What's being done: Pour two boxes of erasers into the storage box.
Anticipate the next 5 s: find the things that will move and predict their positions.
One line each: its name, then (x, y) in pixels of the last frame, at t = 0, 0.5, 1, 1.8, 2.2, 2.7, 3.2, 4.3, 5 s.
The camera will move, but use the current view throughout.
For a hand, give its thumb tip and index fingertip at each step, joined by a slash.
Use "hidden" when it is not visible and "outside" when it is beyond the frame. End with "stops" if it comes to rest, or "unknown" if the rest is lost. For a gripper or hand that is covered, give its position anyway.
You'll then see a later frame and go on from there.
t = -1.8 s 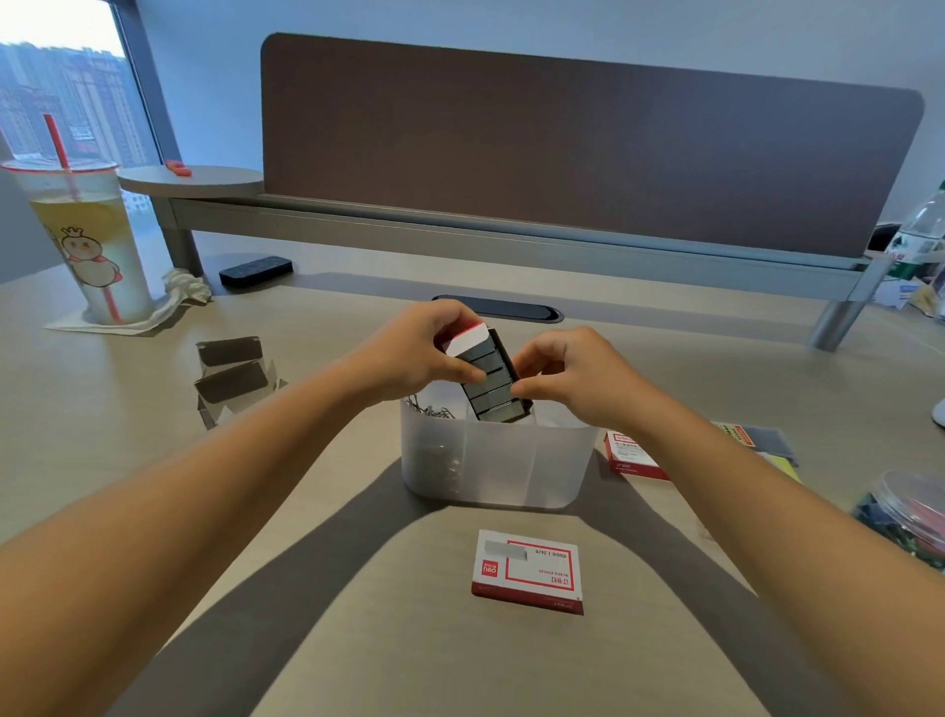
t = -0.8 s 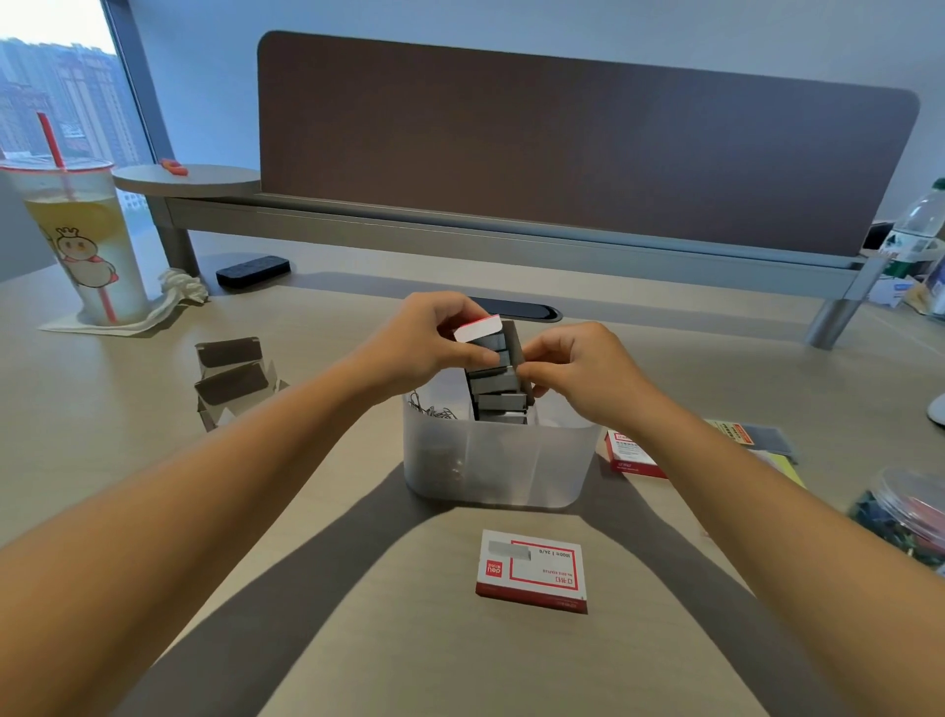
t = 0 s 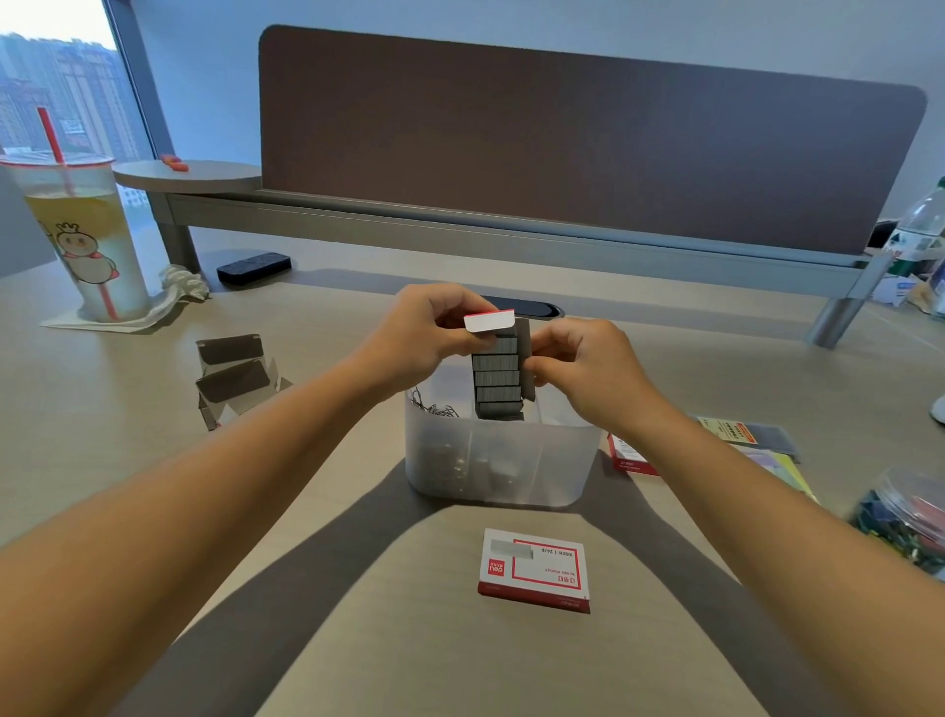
cardboard inner tray: (501, 358) (501, 357) (502, 352) (500, 355) (509, 359) (443, 515) (247, 537) (174, 469) (174, 469)
bunch of grey staple strips: (498, 377) (497, 395) (498, 397) (504, 470) stops
red and white box sleeve: (534, 569) (534, 569) (534, 569) (534, 569) (534, 569) (534, 569) (387, 554) (279, 447) (279, 447)
left hand: (490, 323)/(503, 305) (488, 322)/(503, 301) (490, 309)/(502, 283) (487, 313)/(497, 285) (489, 369)/(500, 272) (438, 536)/(430, 467) (251, 545)/(215, 509) (439, 528)/(444, 486) (598, 567)/(584, 517)
right hand: (521, 348)/(508, 342) (524, 347)/(509, 338) (531, 331)/(516, 321) (527, 334)/(513, 325) (522, 316)/(521, 314) (524, 470)/(514, 456) (386, 582)/(375, 525) (487, 557)/(478, 524) (635, 480)/(638, 458)

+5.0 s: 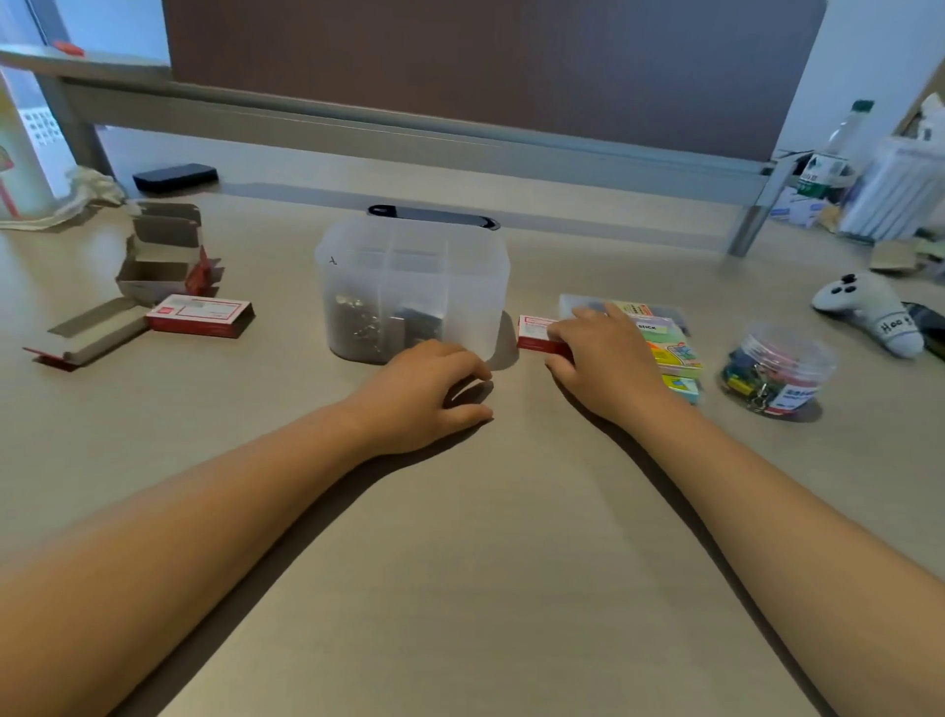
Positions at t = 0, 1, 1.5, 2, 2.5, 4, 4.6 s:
red and white box sleeve: (546, 334) (465, 366) (437, 350) (438, 367) (471, 384) (467, 403) (467, 403)
cardboard inner tray: hidden hidden hidden hidden (391, 381) (391, 249) (398, 229)
bunch of grey staple strips: hidden hidden hidden hidden (410, 378) (399, 252) (403, 238)
left hand: (499, 404)/(492, 372) (457, 385)/(454, 334) (437, 379)/(434, 327) (415, 393)/(420, 325) (412, 405)/(423, 354) (398, 242)/(385, 198) (395, 226)/(391, 181)
right hand: (541, 343)/(548, 329) (489, 376)/(526, 346) (457, 367)/(470, 349) (433, 389)/(455, 316) (451, 399)/(456, 339) (406, 246)/(406, 230) (414, 251)/(406, 208)

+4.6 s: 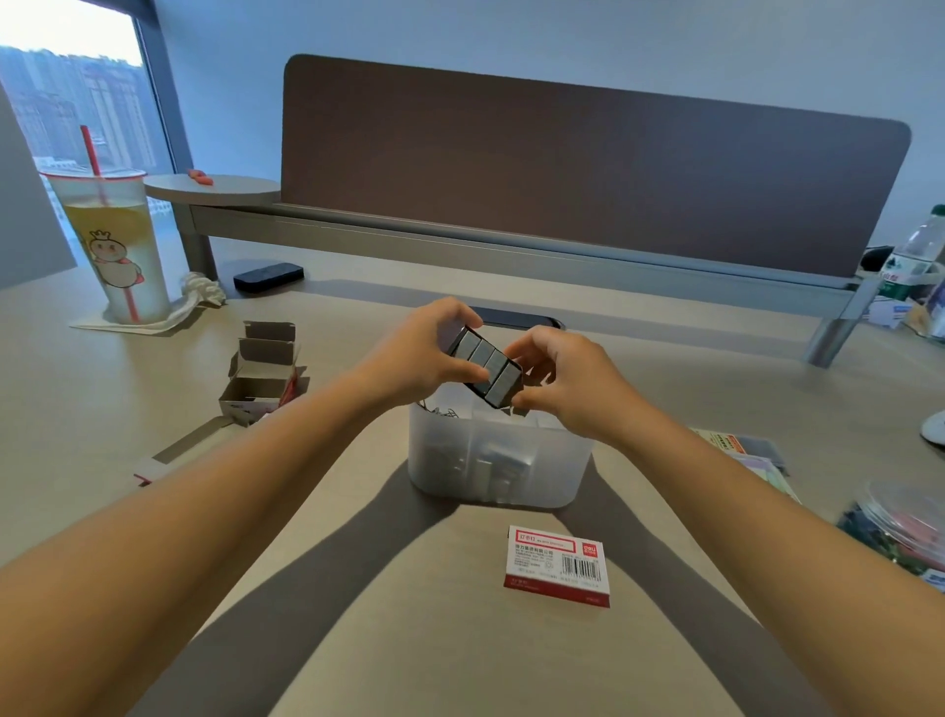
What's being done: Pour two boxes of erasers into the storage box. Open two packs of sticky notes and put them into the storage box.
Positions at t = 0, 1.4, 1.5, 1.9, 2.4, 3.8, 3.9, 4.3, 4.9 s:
red and white box sleeve: (557, 565) (557, 565) (557, 565) (557, 565) (557, 565) (401, 548) (354, 524) (278, 445) (290, 429)
cardboard inner tray: (486, 367) (495, 349) (496, 347) (490, 338) (490, 319) (283, 509) (253, 497) (217, 441) (208, 431)
bunch of grey staple strips: (487, 368) (503, 396) (504, 396) (505, 403) (506, 422) stops
left hand: (484, 366)/(480, 318) (484, 349)/(502, 302) (486, 349)/(502, 299) (476, 333)/(492, 272) (478, 321)/(483, 251) (283, 523)/(251, 489) (244, 513)/(209, 489) (228, 462)/(186, 437) (312, 495)/(314, 447)
right hand: (502, 390)/(495, 346) (521, 365)/(511, 353) (524, 359)/(512, 348) (517, 336)/(505, 325) (524, 298)/(503, 285) (409, 557)/(411, 534) (360, 534)/(365, 510) (280, 470)/(285, 429) (355, 519)/(350, 481)

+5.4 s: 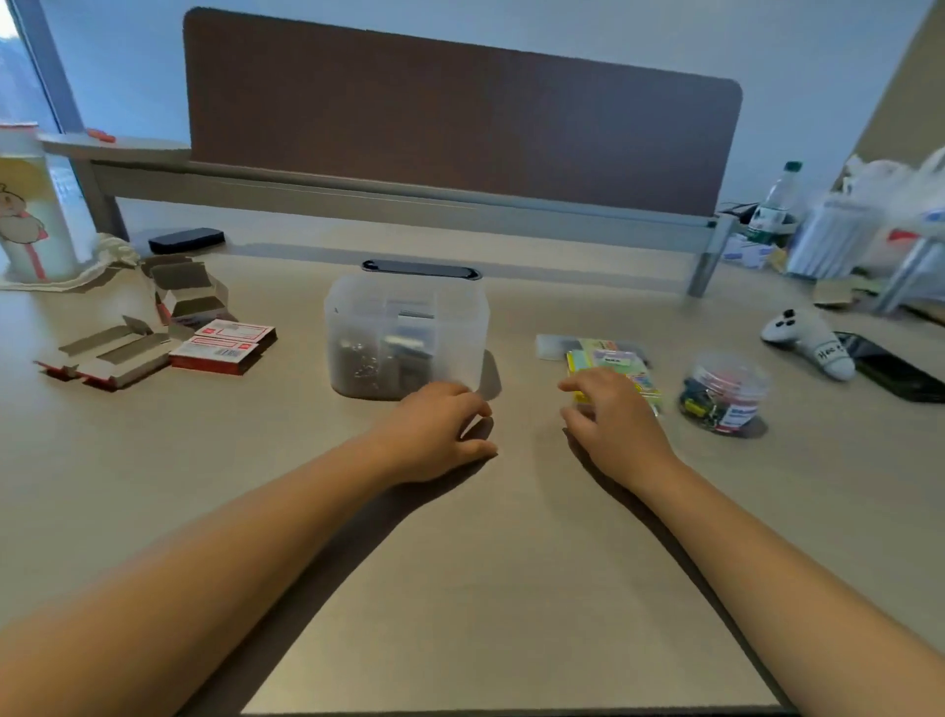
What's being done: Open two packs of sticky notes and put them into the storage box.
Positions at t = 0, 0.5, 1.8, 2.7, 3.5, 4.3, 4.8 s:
small yellow and clear sticky note packet: (611, 364) (602, 370) (465, 383) (456, 381) (453, 373) (395, 360) (392, 357)
rainbow striped sticky tabs: hidden hidden hidden hidden hidden (467, 377) (518, 323)
left hand: (501, 441)/(491, 412) (531, 430)/(522, 397) (463, 356)/(463, 355) (452, 352)/(448, 342) (441, 347)/(444, 333) (381, 335)/(381, 317) (374, 328)/(376, 315)
right hand: (562, 403)/(557, 380) (600, 385)/(594, 367) (511, 357)/(510, 368) (500, 382)/(513, 373) (492, 377)/(489, 380) (501, 350)/(506, 356) (546, 289)/(560, 264)

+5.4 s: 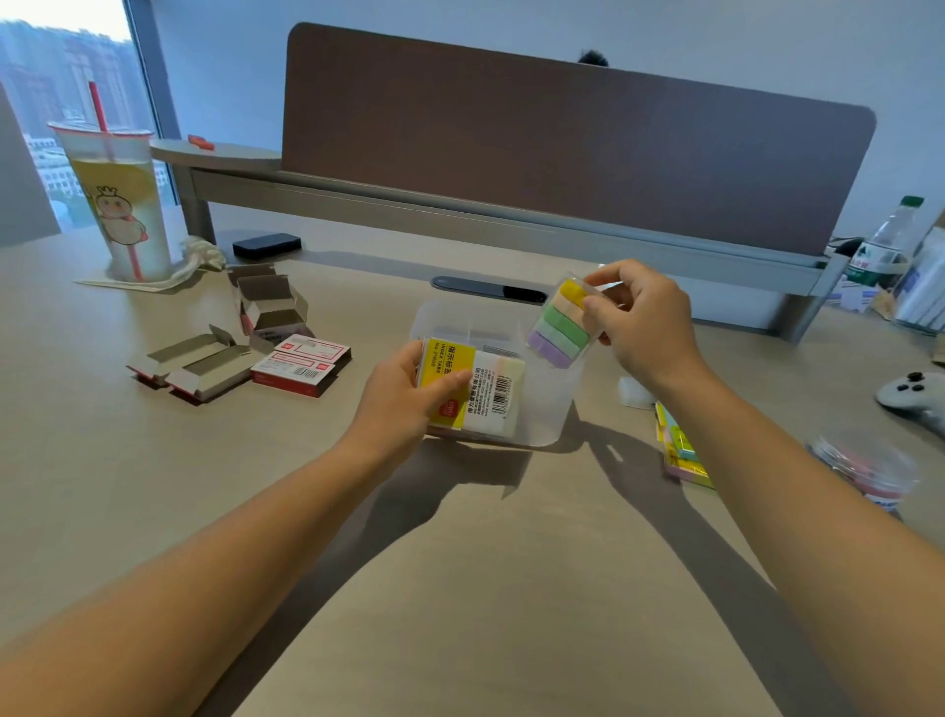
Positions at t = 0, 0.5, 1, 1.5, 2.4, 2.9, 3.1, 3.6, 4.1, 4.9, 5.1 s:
small yellow and clear sticky note packet: (471, 390) (473, 390) (467, 400) (369, 440) (260, 385) stops
rainbow striped sticky tabs: (564, 321) (554, 340) (543, 359) stops
wide yellow and clear sticky note packet: (676, 439) (676, 439) (676, 439) (676, 439) (676, 439) (724, 454) (725, 449) (716, 439) (618, 497) (572, 486) (566, 478)
left hand: (462, 360)/(465, 350) (462, 362)/(460, 350) (459, 381)/(458, 364) (353, 431)/(302, 374) (377, 445)/(354, 372) (617, 531)/(607, 470) (639, 527)/(624, 472) (637, 484)/(617, 401) (589, 428)/(585, 420) (560, 396)/(555, 406) (547, 391)/(544, 393)
right hand: (587, 279)/(589, 272) (553, 314)/(550, 303) (575, 332)/(566, 319) (473, 497)/(472, 460) (482, 496)/(477, 457) (677, 462)/(681, 422) (676, 463)/(688, 427) (725, 409)/(708, 378) (630, 426)/(618, 396) (611, 417)/(609, 429) (611, 413)/(616, 425)

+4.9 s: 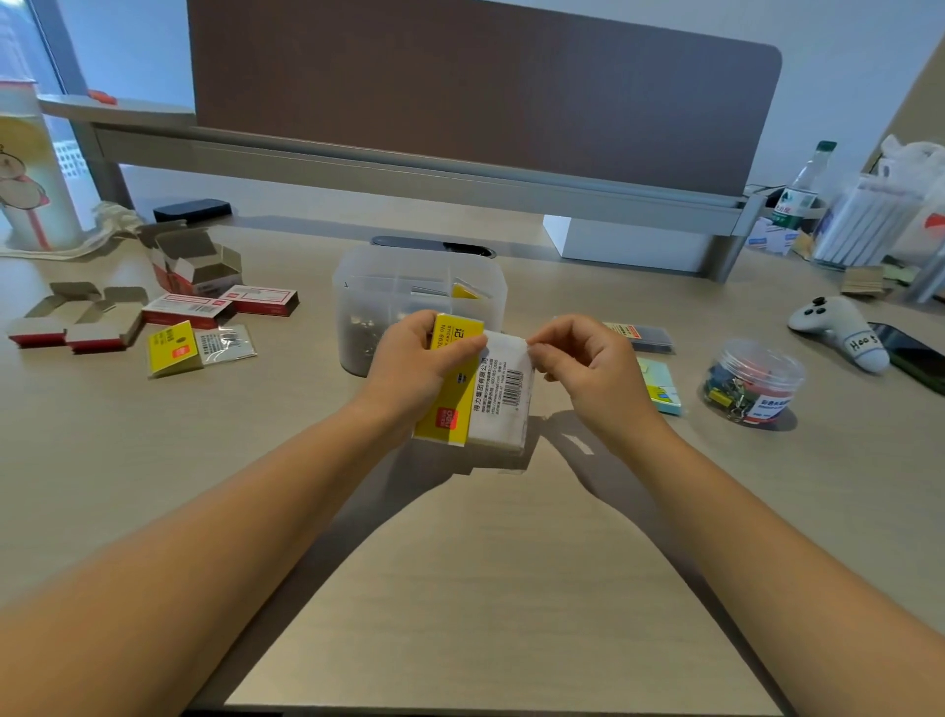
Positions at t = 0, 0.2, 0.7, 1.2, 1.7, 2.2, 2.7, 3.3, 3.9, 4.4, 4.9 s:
wide yellow and clear sticky note packet: (472, 384) (468, 378) (458, 368) (429, 332) (369, 225) (356, 204) (370, 205) (348, 210) (318, 209) (330, 216) (346, 210)
pale blue-green sticky note pad: hidden hidden hidden hidden hidden hidden hidden (429, 185) (426, 206) (418, 257) (421, 263)
left hand: (479, 322)/(474, 331) (467, 318)/(465, 321) (457, 309)/(451, 305) (412, 270)/(415, 275) (358, 175)/(355, 179) (343, 160)/(347, 168) (359, 167)/(358, 173) (339, 174)/(338, 182) (309, 173)/(311, 180) (322, 181)/(321, 189) (335, 181)/(331, 188)
right hand: (529, 338)/(524, 347) (528, 334)/(529, 341) (513, 340)/(529, 332) (503, 294)/(492, 300) (425, 207)/(419, 220) (400, 197)/(396, 211) (415, 197)/(409, 209) (466, 175)/(453, 189) (448, 172)/(444, 191) (414, 243)/(411, 246) (417, 199)/(426, 198)

